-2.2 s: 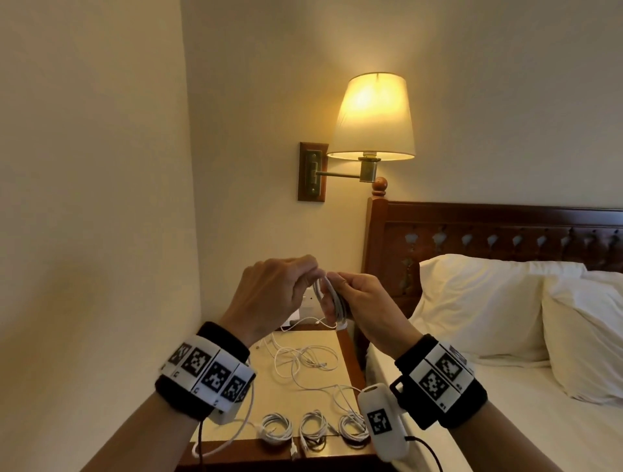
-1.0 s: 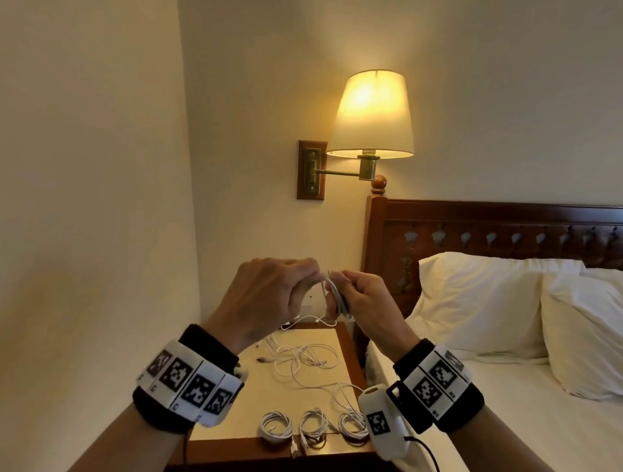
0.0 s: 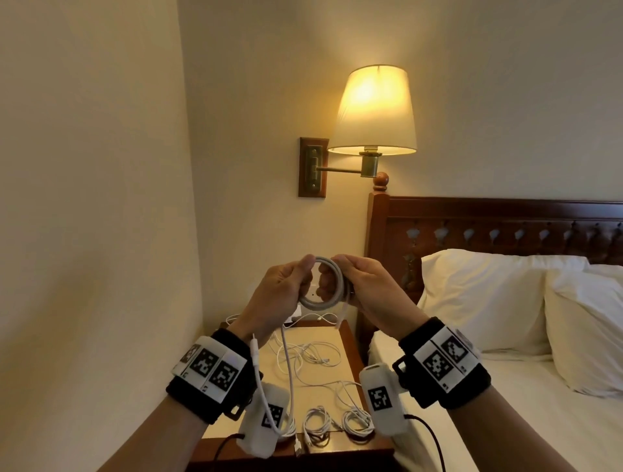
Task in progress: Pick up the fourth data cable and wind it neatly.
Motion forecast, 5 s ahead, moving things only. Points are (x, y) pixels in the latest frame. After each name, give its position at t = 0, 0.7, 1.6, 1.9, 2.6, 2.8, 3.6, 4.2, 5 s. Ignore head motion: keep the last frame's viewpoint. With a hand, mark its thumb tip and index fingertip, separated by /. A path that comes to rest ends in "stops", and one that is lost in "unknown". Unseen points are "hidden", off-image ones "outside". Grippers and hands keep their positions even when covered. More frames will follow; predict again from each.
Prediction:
grey-white braided data cable: (320, 283) (315, 286) (307, 286) (307, 287) (316, 283) (339, 271) (345, 280) (345, 296) (331, 290)
left hand: (309, 254)/(305, 285) (304, 259)/(305, 292) (290, 259)/(283, 289) (288, 255)/(283, 285) (298, 258)/(306, 291) (295, 287)/(306, 294) (339, 315)/(329, 327) (305, 301)/(302, 304) (293, 272)/(304, 274)
right hand: (337, 256)/(318, 273) (326, 282)/(333, 282) (319, 311)/(325, 285) (327, 319)/(321, 287) (338, 279)/(320, 282) (369, 268)/(354, 272) (358, 271)/(343, 284) (369, 269)/(361, 282) (353, 272)/(349, 276)

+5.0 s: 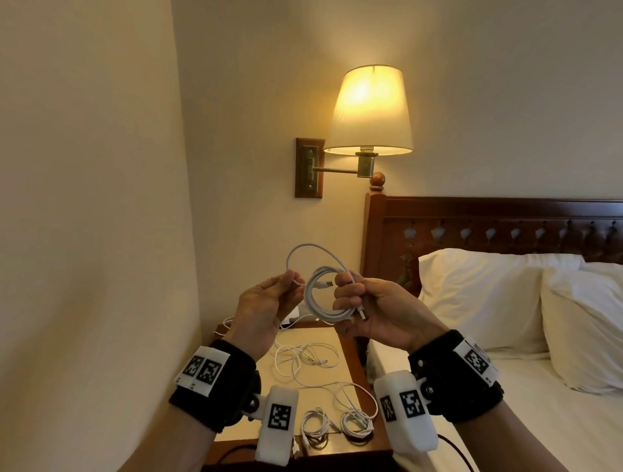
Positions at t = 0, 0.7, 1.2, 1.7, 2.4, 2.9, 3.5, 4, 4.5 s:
grey-white braided data cable: (327, 291) (330, 278) (320, 273) (320, 266) (308, 288) (310, 290) (309, 292) (316, 293) (315, 292)
left hand: (289, 273)/(300, 275) (304, 296)/(316, 306) (308, 330)/(316, 335) (283, 286)/(294, 277) (304, 304)/(312, 302) (331, 301)/(316, 304) (317, 287)/(302, 268) (304, 285)/(285, 275) (319, 286)/(313, 282)
right hand: (349, 273)/(345, 277) (352, 260)/(346, 266) (340, 249)/(332, 258) (347, 249)/(338, 258) (331, 265)/(319, 280) (333, 270)/(321, 286) (330, 272)/(314, 288) (338, 271)/(322, 286) (331, 274)/(316, 291)

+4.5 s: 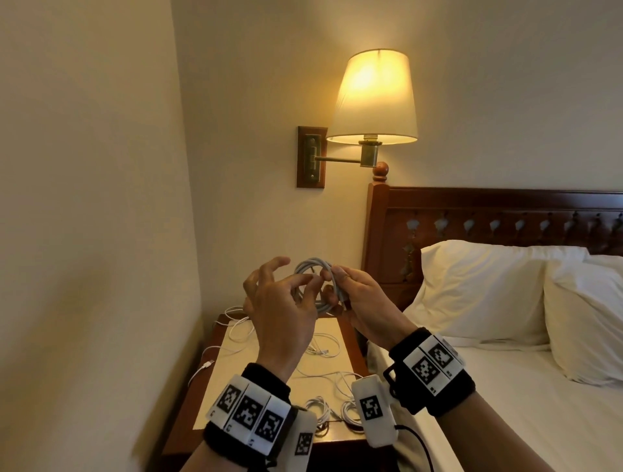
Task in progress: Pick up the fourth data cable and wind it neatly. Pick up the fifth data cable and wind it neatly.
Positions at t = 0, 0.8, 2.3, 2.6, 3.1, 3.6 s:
grey-white braided data cable: (317, 282) (313, 305) (302, 338) (273, 363) hidden hidden
left hand: (322, 276)/(315, 272) (323, 284)/(328, 271) (289, 331)/(291, 335) (261, 361)/(265, 369) unknown
right hand: (333, 265)/(318, 281) (320, 277)/(306, 293) (314, 326)/(305, 312) (331, 415)/(329, 389) unknown

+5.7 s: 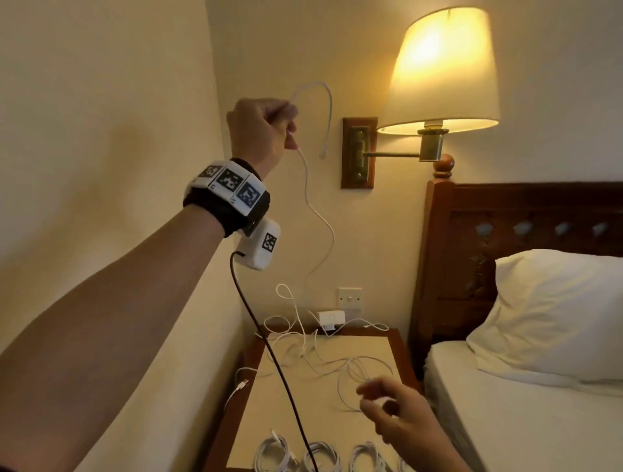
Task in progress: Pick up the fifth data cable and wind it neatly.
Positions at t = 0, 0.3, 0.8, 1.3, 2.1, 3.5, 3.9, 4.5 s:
white USB data cable: hidden (294, 135) (282, 167) (281, 244) (244, 211) (218, 361) (310, 344) (329, 389)

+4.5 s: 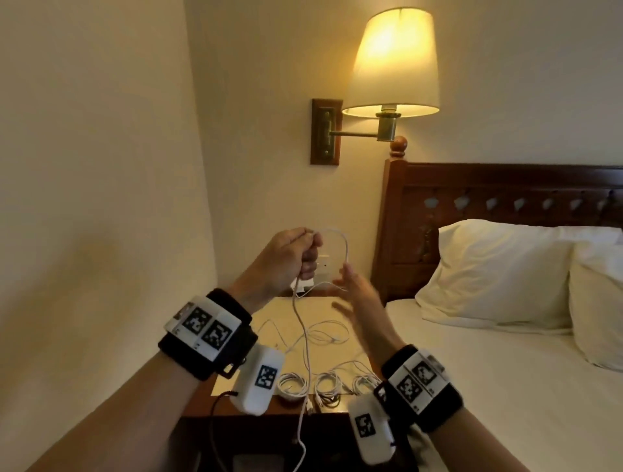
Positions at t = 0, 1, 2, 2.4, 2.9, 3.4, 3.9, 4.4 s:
white USB data cable: (297, 297) (344, 313) (338, 283) (314, 274) (288, 268) (304, 263) (315, 290) (304, 262)
left hand: (310, 235)/(321, 248) (297, 255)/(306, 258) (307, 259)/(309, 272) (257, 278)/(244, 255) (219, 266)/(229, 279) (264, 266)/(274, 275) (314, 282)/(320, 265) (252, 247)/(257, 264)
right hand: (341, 268)/(329, 275) (305, 247)/(306, 273) (317, 241)/(321, 268) (344, 261)/(347, 287) (346, 263)/(352, 287) (339, 260)/(344, 284) (329, 264)/(334, 289) (357, 263)/(359, 287)

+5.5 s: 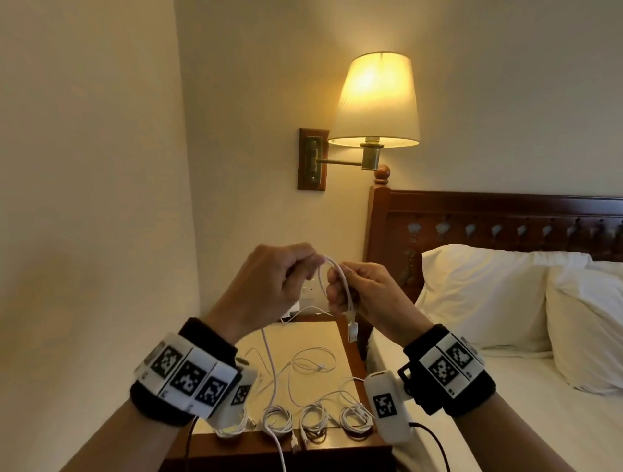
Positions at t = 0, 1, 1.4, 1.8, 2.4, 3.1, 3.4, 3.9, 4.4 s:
white USB data cable: (331, 277) (345, 266) (344, 297) (336, 295) (320, 299) (345, 280) (322, 291) (323, 301) (358, 265)
left hand: (321, 261)/(313, 280) (271, 317)/(275, 336) (339, 328)/(314, 352) (324, 270)/(316, 284) (319, 264)/(317, 286) (293, 326)/(290, 349) (339, 310)/(333, 326) (324, 269)/(309, 283) (286, 315)/(286, 340)
right hand: (340, 264)/(325, 285) (372, 247)/(367, 252) (341, 262)/(327, 280) (335, 267)/(318, 289) (335, 270)/(318, 283) (358, 254)/(346, 261) (323, 289)/(316, 304) (336, 275)/(315, 293) (379, 238)/(370, 246)

